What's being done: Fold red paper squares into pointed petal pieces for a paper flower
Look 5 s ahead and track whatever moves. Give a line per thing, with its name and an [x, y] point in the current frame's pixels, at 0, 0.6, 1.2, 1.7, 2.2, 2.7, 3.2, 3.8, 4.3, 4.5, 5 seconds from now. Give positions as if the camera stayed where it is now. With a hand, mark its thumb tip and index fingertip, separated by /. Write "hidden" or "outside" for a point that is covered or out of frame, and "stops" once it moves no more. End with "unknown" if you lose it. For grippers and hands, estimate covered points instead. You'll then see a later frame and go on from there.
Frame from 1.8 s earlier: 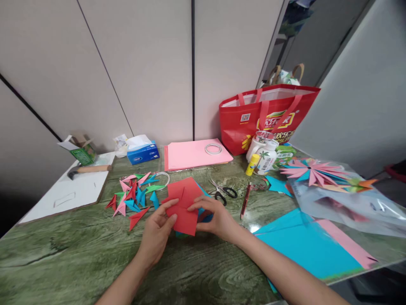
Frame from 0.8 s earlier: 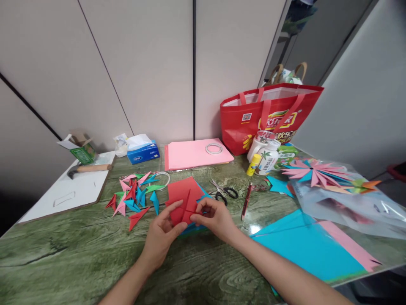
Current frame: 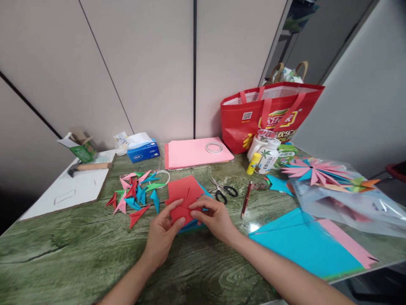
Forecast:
red folded paper piece: [186, 208] [186, 207] [187, 207] [187, 206] [184, 207] [183, 206] [186, 207] [186, 206] [188, 214] [189, 217] [191, 221]
left hand: [187, 218]/[182, 201] [187, 217]/[182, 200] [189, 221]/[184, 198] [189, 223]/[190, 208] [186, 220]/[187, 206] [185, 219]/[184, 204] [188, 222]/[189, 207] [187, 220]/[186, 208] unknown
right hand: [191, 214]/[188, 209] [189, 218]/[190, 211] [191, 214]/[192, 208] [192, 214]/[193, 209] [191, 218]/[192, 209] [197, 209]/[195, 205] [194, 220]/[194, 209] [197, 209]/[196, 205] [197, 207]/[193, 205] [191, 219]/[190, 206] [194, 222]/[192, 207]

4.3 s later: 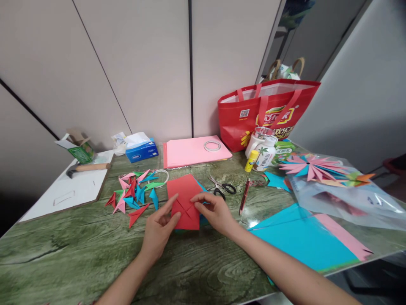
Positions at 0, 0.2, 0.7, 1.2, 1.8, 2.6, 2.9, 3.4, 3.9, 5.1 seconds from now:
right hand: [195, 205]/[191, 203] [189, 217]/[188, 204] [192, 219]/[190, 205] [195, 217]/[181, 212] [191, 215]/[191, 218] [192, 218]/[191, 216] [192, 211]/[193, 213] [191, 214]/[192, 213] [191, 210]/[195, 216] [192, 213]/[187, 208]

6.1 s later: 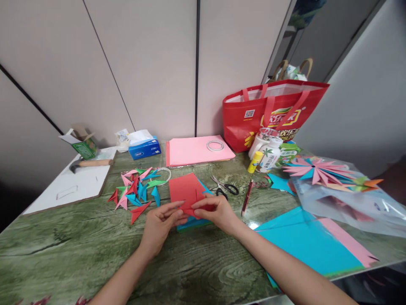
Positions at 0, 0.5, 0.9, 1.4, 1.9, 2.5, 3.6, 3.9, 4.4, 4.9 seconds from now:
left hand: [184, 212]/[183, 203] [187, 219]/[189, 210] [188, 217]/[187, 207] [190, 221]/[189, 210] [188, 217]/[187, 204] [187, 215]/[186, 204] [188, 216]/[187, 205] [188, 216]/[187, 206] [184, 214]/[183, 205] [188, 220]/[185, 201]
right hand: [194, 212]/[191, 209] [192, 217]/[190, 213] [193, 220]/[189, 211] [193, 221]/[189, 213] [193, 218]/[198, 209] [191, 214]/[197, 216] [191, 214]/[199, 212] [191, 219]/[198, 205] [195, 213]/[198, 201] [190, 217]/[189, 212]

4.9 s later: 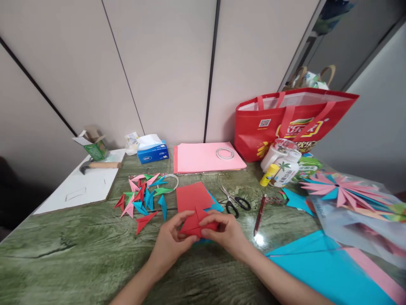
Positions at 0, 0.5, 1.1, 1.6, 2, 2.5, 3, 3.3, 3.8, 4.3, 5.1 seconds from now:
red folded paper piece: [195, 224] [199, 225] [203, 222] [204, 239] [203, 240] [202, 243] [203, 239] [202, 239] [199, 240] [193, 235] [199, 242]
left hand: [199, 237]/[195, 215] [192, 236]/[194, 212] [196, 230]/[200, 221] [203, 234]/[201, 246] [201, 233]/[202, 244] [194, 229]/[195, 230] [195, 229]/[194, 215] [202, 238]/[203, 221] [199, 237]/[198, 216] [197, 230]/[183, 200] [208, 241]/[205, 246]
right hand: [200, 234]/[199, 228] [202, 235]/[201, 227] [206, 226]/[206, 219] [205, 228]/[205, 222] [205, 229]/[204, 226] [203, 232]/[201, 232] [205, 227]/[204, 226] [205, 225]/[205, 226] [206, 235]/[199, 227] [205, 237]/[192, 224] [207, 227]/[205, 226]

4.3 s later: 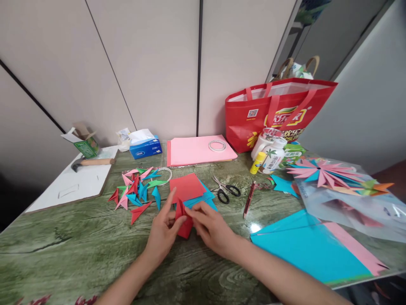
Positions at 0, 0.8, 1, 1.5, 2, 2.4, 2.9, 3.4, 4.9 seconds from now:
red folded paper piece: [183, 220] [189, 226] [189, 226] [191, 228] [194, 227] [193, 228] [191, 225] [193, 230] [200, 228]
left hand: [187, 215]/[174, 190] [197, 224]/[195, 230] [197, 224]/[196, 228] [199, 226]/[197, 231] [197, 221]/[196, 236] [200, 227]/[198, 234] [199, 225]/[197, 229] [201, 229]/[196, 233] [205, 227]/[199, 238]
right hand: [195, 221]/[183, 210] [196, 211]/[194, 211] [196, 209]/[194, 210] [197, 206]/[199, 214] [193, 215]/[194, 215] [192, 217]/[192, 216] [192, 225]/[193, 219] [195, 208]/[196, 218] [198, 206]/[197, 213]

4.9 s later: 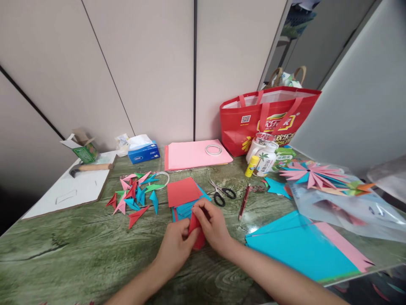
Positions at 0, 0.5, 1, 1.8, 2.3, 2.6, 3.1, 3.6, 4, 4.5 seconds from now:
red folded paper piece: [197, 230] [198, 232] [190, 224] [197, 232] [198, 235] [199, 236] [198, 235] [186, 221] [186, 218] [183, 213]
right hand: [194, 208]/[194, 216] [194, 206]/[198, 216] [192, 211]/[195, 221] [193, 212]/[195, 215] [192, 215]/[189, 212] [192, 217]/[194, 220] [192, 213]/[194, 221] [189, 214]/[193, 221] [190, 215]/[193, 216] [193, 212]/[197, 200]

